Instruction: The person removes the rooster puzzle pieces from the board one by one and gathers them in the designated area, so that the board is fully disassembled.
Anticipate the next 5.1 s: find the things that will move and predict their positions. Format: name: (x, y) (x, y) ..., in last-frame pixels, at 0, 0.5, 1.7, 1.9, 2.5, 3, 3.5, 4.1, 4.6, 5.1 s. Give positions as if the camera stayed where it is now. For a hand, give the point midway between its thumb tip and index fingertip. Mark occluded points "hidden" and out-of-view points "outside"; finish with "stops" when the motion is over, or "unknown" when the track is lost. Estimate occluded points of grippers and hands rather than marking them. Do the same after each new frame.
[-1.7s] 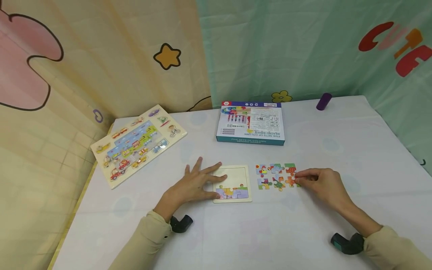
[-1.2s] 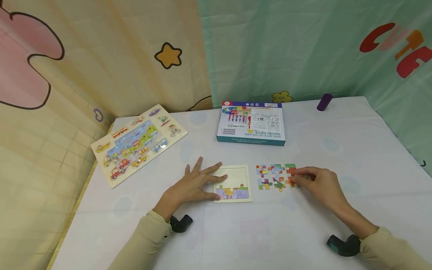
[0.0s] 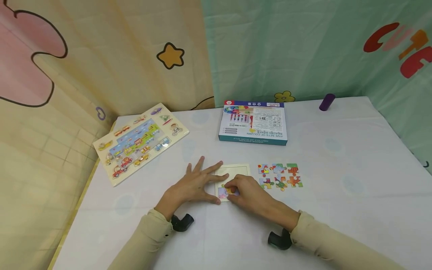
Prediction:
purple and pink corner puzzle piece: (223, 193) (223, 193) (222, 193) (222, 192) (249, 194) (266, 197) stops
right hand: (225, 193) (225, 194) (225, 192) (225, 192) (253, 194) (271, 196) (273, 198) (272, 198) (270, 196) (247, 194)

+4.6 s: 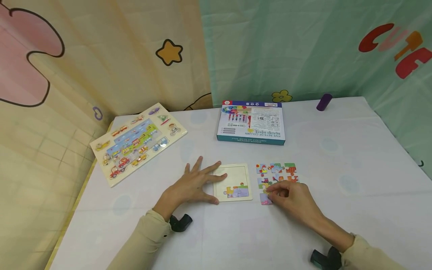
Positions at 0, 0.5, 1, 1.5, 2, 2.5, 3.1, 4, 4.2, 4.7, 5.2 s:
yellow and purple edge puzzle piece: (230, 192) (230, 192) (230, 192) (230, 192) (230, 192) (231, 194) (262, 192) (281, 198) (281, 198) (281, 198) hidden
right hand: (268, 196) (245, 193) (235, 193) (235, 194) (235, 193) (235, 193) (268, 192) (286, 196) (285, 197) (284, 197) (264, 187)

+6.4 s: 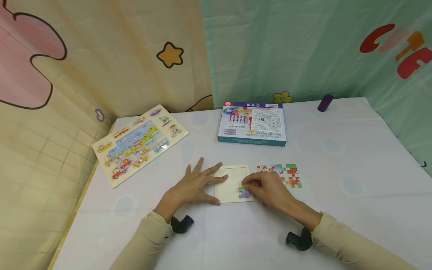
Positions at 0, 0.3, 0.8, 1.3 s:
purple and green corner puzzle piece: (244, 193) (247, 192) (280, 196) (301, 198)
right hand: (244, 188) (248, 187) (279, 189) (300, 191)

